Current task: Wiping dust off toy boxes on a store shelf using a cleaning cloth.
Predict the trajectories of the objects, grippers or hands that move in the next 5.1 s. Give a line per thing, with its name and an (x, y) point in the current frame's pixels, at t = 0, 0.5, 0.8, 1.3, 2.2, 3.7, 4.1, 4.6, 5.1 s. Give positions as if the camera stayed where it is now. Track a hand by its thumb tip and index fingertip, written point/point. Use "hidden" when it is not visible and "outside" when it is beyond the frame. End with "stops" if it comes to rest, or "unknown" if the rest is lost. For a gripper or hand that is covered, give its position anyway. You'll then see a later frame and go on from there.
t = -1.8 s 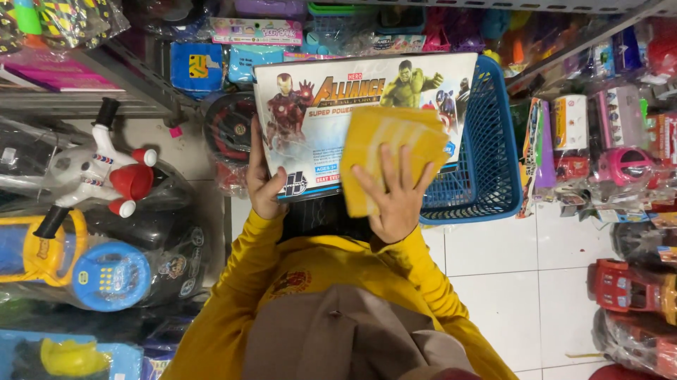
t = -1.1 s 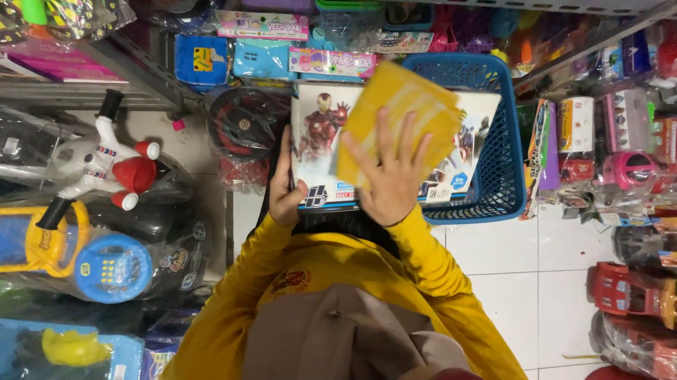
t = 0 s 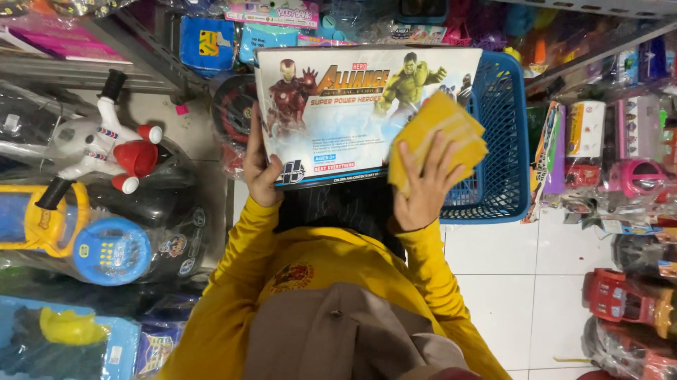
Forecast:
superhero action figure box: (368, 118) (397, 140) (406, 147) (410, 157) (377, 125) (373, 124) (393, 146) (389, 132) (441, 124)
yellow cleaning cloth: (438, 142) (423, 156) (422, 134) (391, 113) (415, 154) (452, 132) (448, 120) (397, 147) (471, 151)
left hand: (281, 157)/(260, 106) (311, 170)/(290, 120) (322, 177)/(310, 123) (327, 176)/(320, 126) (282, 159)/(266, 111) (287, 162)/(265, 114) (308, 172)/(293, 120) (304, 161)/(291, 115) (362, 213)/(326, 130)
right hand: (384, 188)/(388, 149) (395, 190)/(390, 156) (387, 171)/(387, 134) (347, 158)/(342, 113) (376, 189)/(372, 157) (399, 171)/(398, 136) (388, 154)/(392, 113) (365, 192)/(347, 160) (426, 179)/(445, 167)

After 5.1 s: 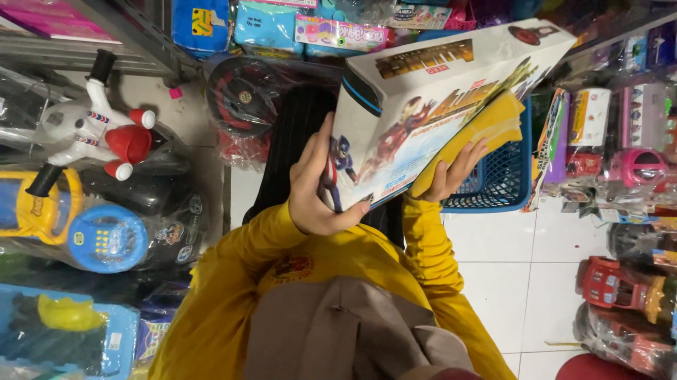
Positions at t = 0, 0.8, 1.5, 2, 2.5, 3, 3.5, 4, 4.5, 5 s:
superhero action figure box: (444, 111) (504, 127) (396, 130) (393, 133) (392, 139) (402, 138) (413, 154) (402, 112) (387, 109) (389, 125)
yellow cleaning cloth: (474, 139) (401, 204) (480, 143) (487, 108) (466, 106) (402, 107) (373, 105) (359, 146) (396, 143) (457, 166)
left hand: (361, 203)/(324, 116) (347, 129)/(338, 85) (291, 129)/(267, 83) (290, 134)/(269, 85) (296, 136)/(276, 87) (309, 136)/(291, 83) (320, 139)/(309, 92) (290, 117)/(268, 68) (276, 125)/(249, 74) (274, 131)/(248, 75)
right hand: (427, 168)/(446, 156) (436, 192)/(421, 167) (463, 191)/(466, 162) (423, 157)/(417, 119) (408, 153)/(406, 108) (373, 147)/(364, 107) (331, 154)/(317, 111) (335, 194)/(302, 171) (362, 183)/(334, 169) (399, 198)/(401, 175)

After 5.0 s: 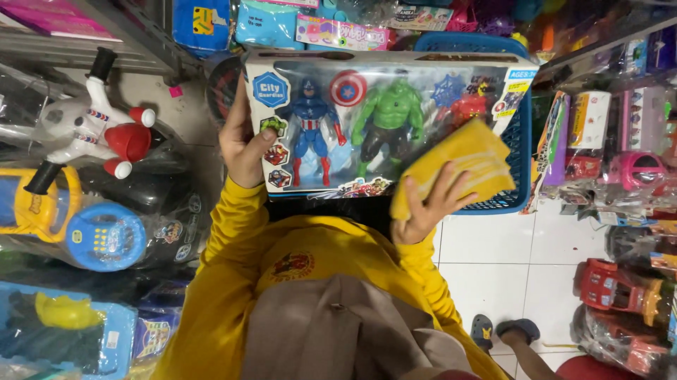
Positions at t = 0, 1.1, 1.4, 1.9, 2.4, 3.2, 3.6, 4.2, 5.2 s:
superhero action figure box: (389, 125) (399, 147) (412, 158) (409, 131) (375, 119) (393, 142) (402, 156) (380, 121) (396, 139)
yellow cleaning cloth: (457, 167) (417, 119) (380, 109) (359, 151) (468, 133) (387, 117) (372, 94) (398, 137) (436, 119)
left hand: (274, 129)/(248, 72) (302, 143)/(287, 89) (326, 148)/(315, 95) (308, 125)/(290, 73) (277, 121)/(250, 65) (294, 131)/(282, 80) (308, 138)/(300, 85) (274, 118)/(257, 67) (302, 131)/(288, 79)
right hand: (398, 197)/(400, 175) (387, 156)/(371, 126) (349, 152)/(327, 124) (340, 188)/(308, 171) (408, 173)/(412, 140) (376, 154)/(342, 124) (330, 147)/(312, 106) (373, 186)/(335, 171) (399, 154)/(393, 117)

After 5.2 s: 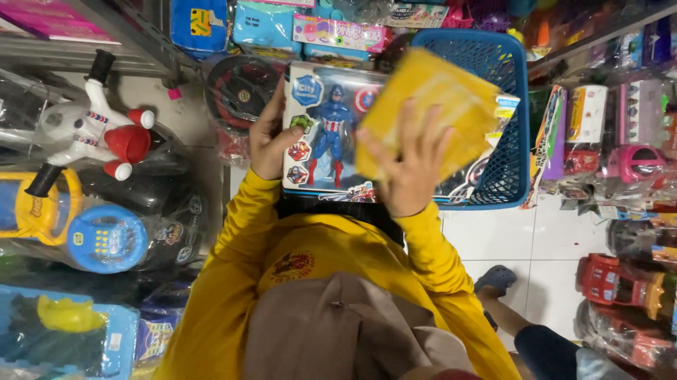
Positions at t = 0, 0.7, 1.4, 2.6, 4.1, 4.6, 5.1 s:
superhero action figure box: (394, 137) (358, 120) (373, 101) (417, 33) outside outside outside
yellow cleaning cloth: (427, 114) (461, 133) (440, 159) stops
left hand: (300, 131)/(285, 79) (265, 127)/(242, 76) (265, 117)/(244, 72) (412, 139)/(417, 74) outside outside outside
right hand: (397, 152)/(390, 115) (425, 173)/(423, 142) (489, 130)/(478, 118) (451, 52)/(470, 8) outside unknown

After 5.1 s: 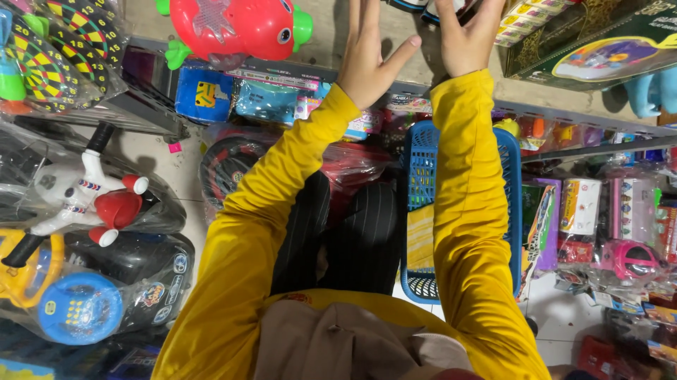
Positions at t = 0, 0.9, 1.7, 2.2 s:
stack of superhero toy boxes: (453, 8) outside outside outside
left hand: (416, 40)/outside (425, 28)/outside (417, 16)/outside (405, 1)/outside

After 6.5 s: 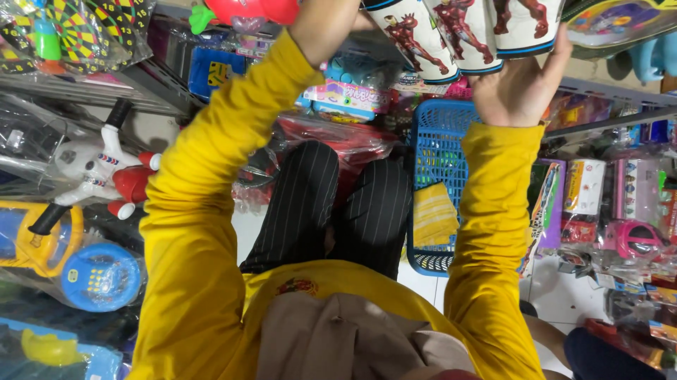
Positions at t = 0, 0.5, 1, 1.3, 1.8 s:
stack of superhero toy boxes: (468, 32) (462, 22) (464, 42) (483, 53) (456, 49)
right hand: (566, 33)/outside outside (557, 56)/outside (591, 107)/(548, 38) (581, 96)/(552, 44)

